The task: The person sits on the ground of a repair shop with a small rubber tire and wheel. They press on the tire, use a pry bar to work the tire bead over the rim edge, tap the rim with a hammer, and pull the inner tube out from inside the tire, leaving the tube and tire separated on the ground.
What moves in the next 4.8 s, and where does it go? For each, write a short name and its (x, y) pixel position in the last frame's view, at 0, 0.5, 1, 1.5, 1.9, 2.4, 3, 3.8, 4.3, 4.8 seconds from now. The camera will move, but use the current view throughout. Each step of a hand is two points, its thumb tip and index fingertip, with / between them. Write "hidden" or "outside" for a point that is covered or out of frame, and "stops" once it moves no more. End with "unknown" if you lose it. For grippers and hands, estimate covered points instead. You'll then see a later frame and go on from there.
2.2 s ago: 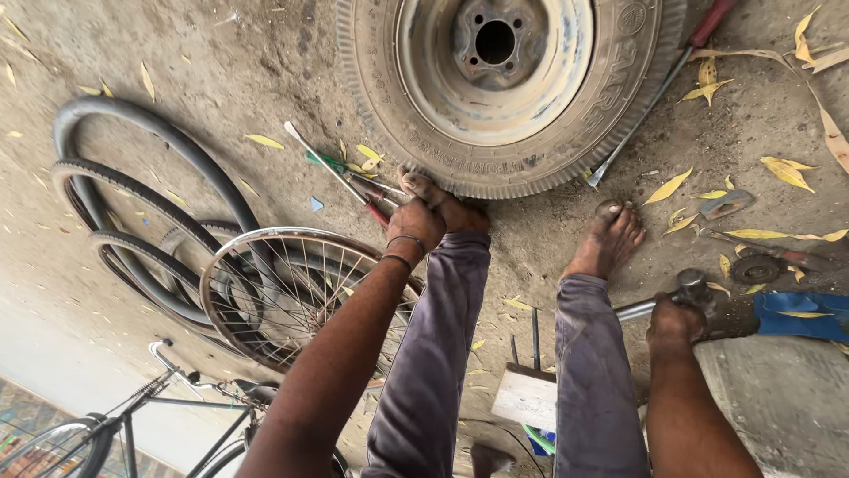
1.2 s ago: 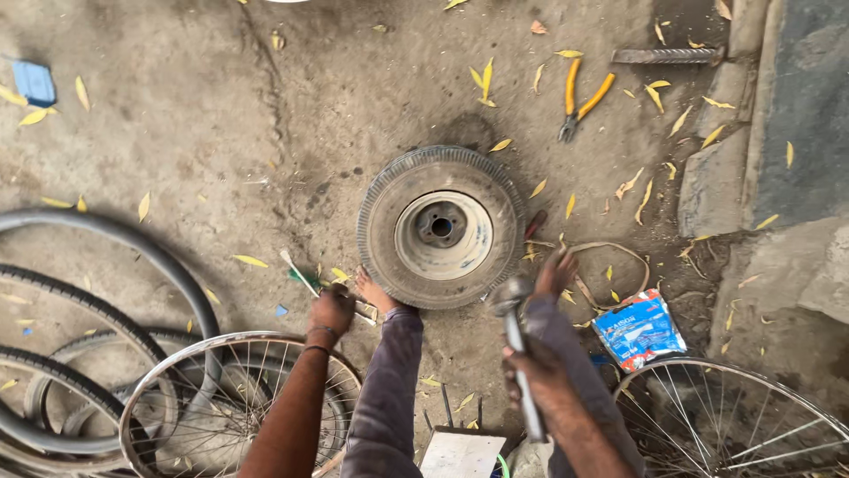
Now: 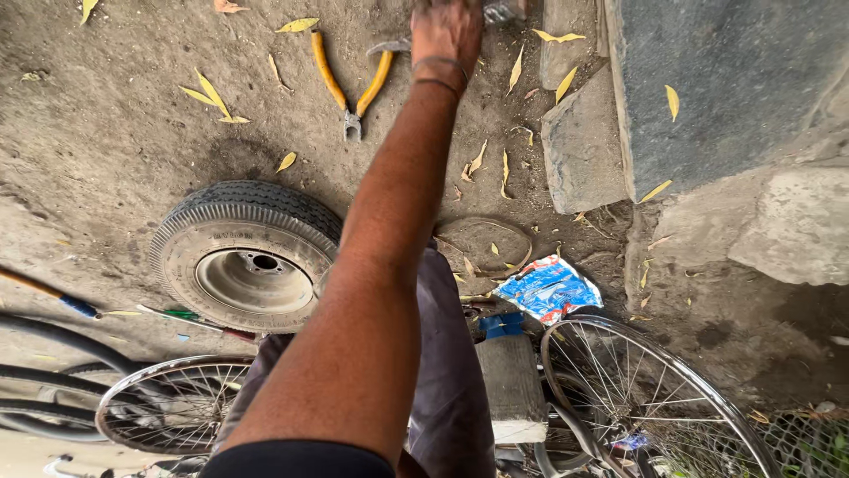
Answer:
steel-handled hammer: hidden (357, 331) outside (235, 409) (286, 386) (229, 388) outside (165, 393) outside outside
ribbed steel pry bar: (458, 24) (200, 287) outside (66, 423) outside outside (16, 301) (84, 296) (150, 299) (93, 322)
left hand: (465, 19)/(463, 10) (348, 242)/(338, 221) (173, 357)/(161, 340) (212, 313)/(205, 309) (184, 280)/(197, 287) (151, 232)/(156, 233) (227, 242)/(220, 219) (276, 251)/(272, 229) (311, 267)/(310, 242) (294, 269)/(290, 239)
right hand: (342, 353)/(350, 348) (339, 334)/(348, 334) outside (224, 438)/(241, 435) (269, 410)/(285, 405) (209, 422)/(227, 422) outside (142, 363)/(158, 371) outside outside

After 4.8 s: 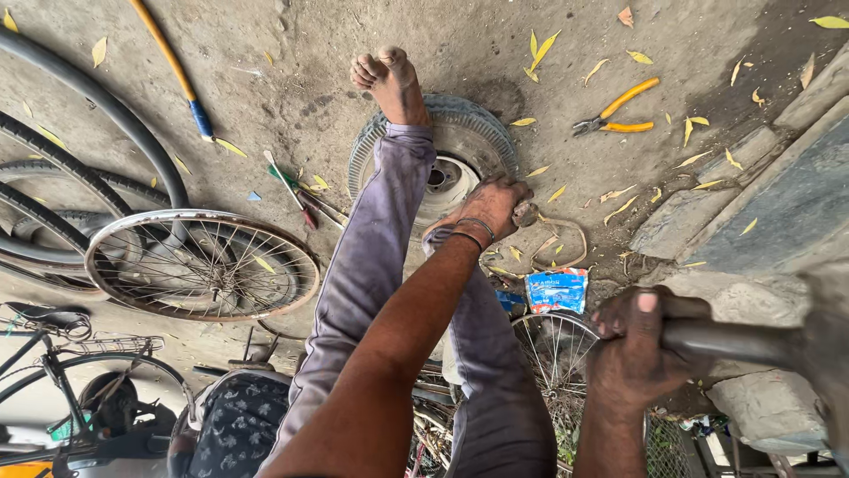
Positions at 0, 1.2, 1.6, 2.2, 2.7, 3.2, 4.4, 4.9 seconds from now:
steel-handled hammer: (749, 343) (807, 395) (578, 234) (515, 233) (585, 229) (693, 223) (696, 302) (547, 258)
ribbed steel pry bar: (515, 210) (518, 197) (491, 230) (468, 185) (477, 172) (497, 198) (510, 221) (500, 239)
left hand: (524, 215)/(529, 192) (518, 200)/(522, 184) (491, 223)/(507, 195) (480, 188)/(475, 168) (487, 179)/(485, 154) (509, 196)/(506, 181) (512, 210)/(526, 195) (508, 223)/(517, 207)
right hand: (643, 296)/(650, 311) (691, 292)/(690, 310) (523, 255)/(529, 268) (474, 243)/(484, 257) (783, 258)/(768, 283) (566, 236)/(578, 264) (602, 308)/(605, 321) (506, 276)/(511, 291)

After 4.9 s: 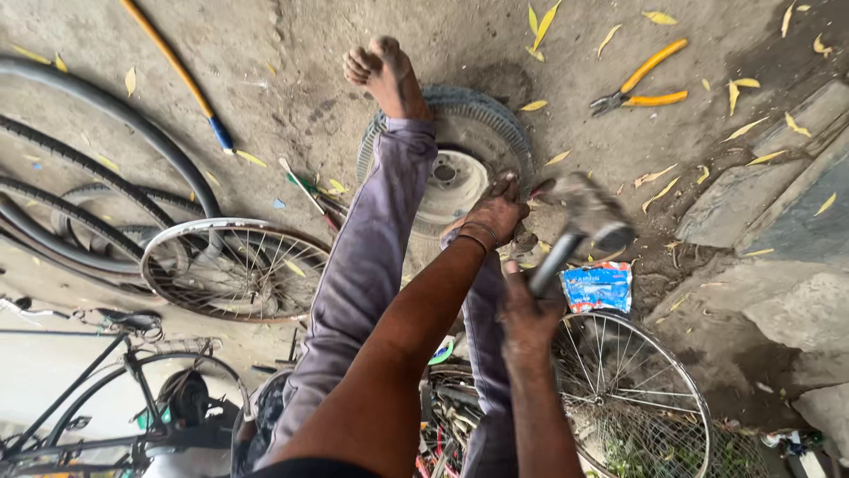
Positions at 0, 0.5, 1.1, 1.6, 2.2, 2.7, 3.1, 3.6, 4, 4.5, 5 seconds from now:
small rubber tire on metal rim: (446, 165) (446, 165) (446, 165) (446, 165) (446, 165) (446, 165) (446, 165) (446, 165) (446, 165) (440, 176) (453, 191)
steel-handled hammer: (564, 250) (523, 267) (511, 278) (574, 372) (556, 253) (687, 165) (687, 165) (687, 165) (687, 165) hidden hidden
ribbed steel pry bar: (515, 232) (512, 223) (500, 222) (500, 230) (482, 205) (498, 207) (564, 253) (631, 214) stops
left hand: (525, 214)/(535, 197) (507, 218)/(520, 209) (495, 219)/(510, 201) (495, 228)/(503, 221) (493, 220)/(507, 197) (540, 209)/(523, 205) (473, 186)/(461, 176) (389, 222)/(383, 211) (414, 211)/(403, 202) (467, 164)/(474, 162) (344, 153)/(371, 143)
right hand: (516, 271)/(523, 287) (490, 281)/(489, 289) (493, 277)/(490, 289) (541, 325)/(532, 332) (525, 268)/(524, 282) (507, 255)/(546, 241) (538, 266)/(537, 265) (500, 303)/(506, 291) (368, 333)/(370, 332) (360, 328)/(363, 330) (358, 323)/(360, 328)

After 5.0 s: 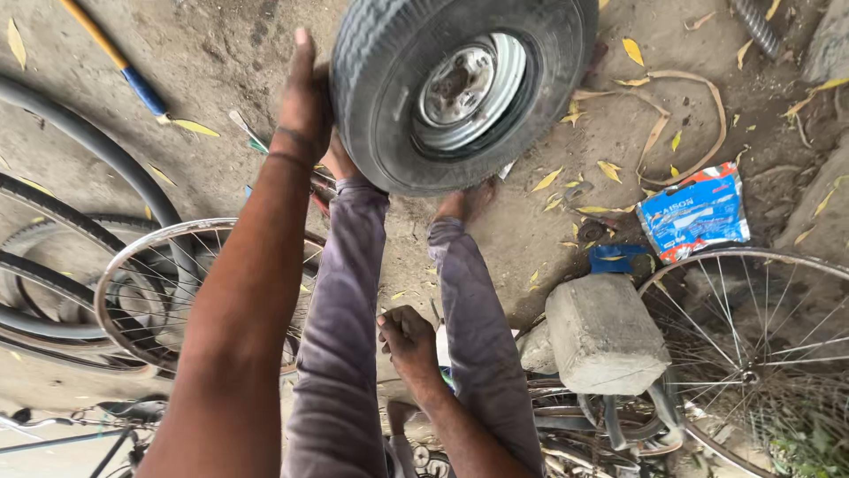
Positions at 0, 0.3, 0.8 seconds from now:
small rubber tire on metal rim: (464, 82) (436, 71) (432, 66)
left hand: (293, 39)/(336, 43) (349, 70)/(299, 39) (373, 135)/(397, 108)
right hand: (379, 318)/(384, 326) (381, 322)/(386, 330) (385, 340)/(387, 348)

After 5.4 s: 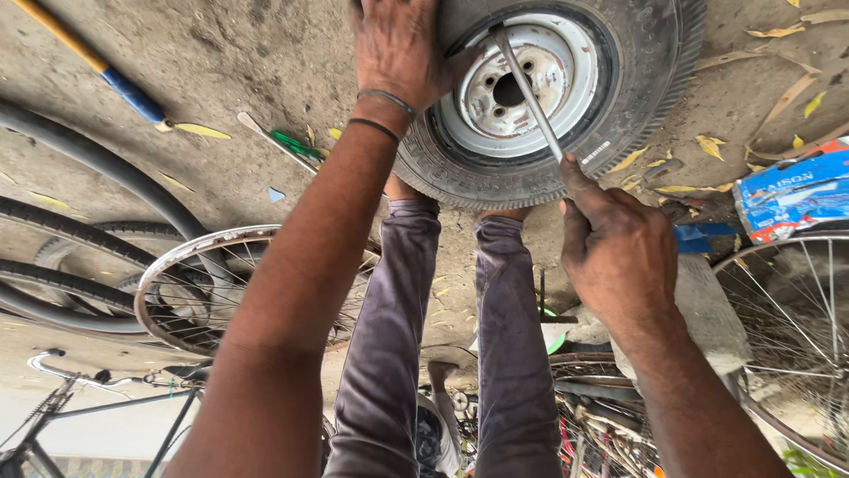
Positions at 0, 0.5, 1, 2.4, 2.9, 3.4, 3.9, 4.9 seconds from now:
small rubber tire on metal rim: (517, 86) (517, 77) (513, 69) (516, 119) (515, 120) (510, 122) (504, 127) (484, 128)
long red-handled flat screwdriver: (533, 106) (525, 103) (635, 210) (630, 220) stops
left hand: (476, 56)/outside (455, 111)/(349, 104) (477, 211)/(425, 188) (500, 208)/(490, 193) (484, 222)/(473, 215) (479, 194)/(478, 184) (472, 196)/(468, 191) (463, 211)/(457, 211)
right hand: (567, 209)/(568, 161) (548, 191)/(551, 142) (622, 243)/(635, 239) (497, 225)/(506, 186) (493, 244)/(498, 216) (477, 254)/(486, 211) (459, 251)/(480, 208) (449, 251)/(484, 201)

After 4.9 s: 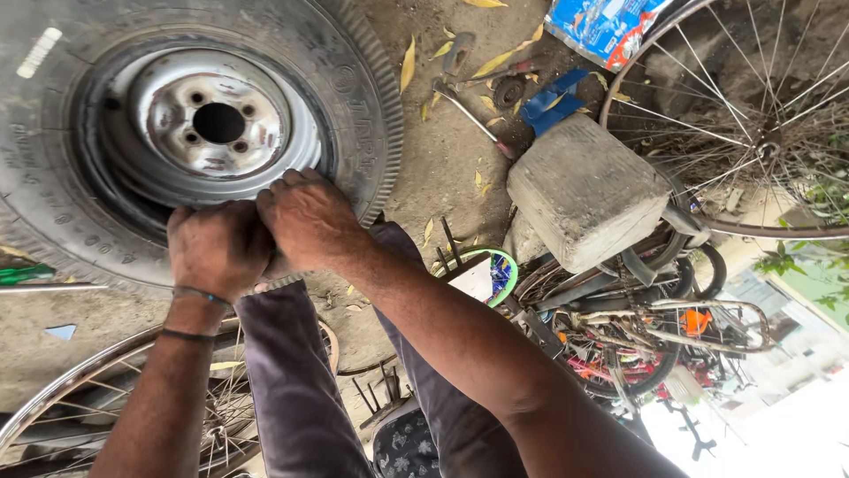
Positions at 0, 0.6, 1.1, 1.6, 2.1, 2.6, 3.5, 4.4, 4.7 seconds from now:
small rubber tire on metal rim: (212, 122) (207, 121) (220, 117) outside (434, 35) (411, 70) (385, 207) (385, 219) (400, 144)
left hand: (259, 225)/(255, 229) (212, 209)/(214, 212) (23, 274)/(70, 231) (345, 51)/(284, 26) (329, 87)/(278, 57) (294, 139)/(257, 123) (321, 213)/(303, 219) (273, 322)/(270, 313) (323, 167)/(303, 167)
right hand: (272, 277)/(277, 201) (258, 213)/(236, 178) (173, 202)/(220, 208) (437, 63)/(475, 85) (437, 56)/(468, 80) (413, 93)/(440, 112) (402, 197)/(420, 209) (426, 203)/(438, 213) (438, 172)/(448, 183)

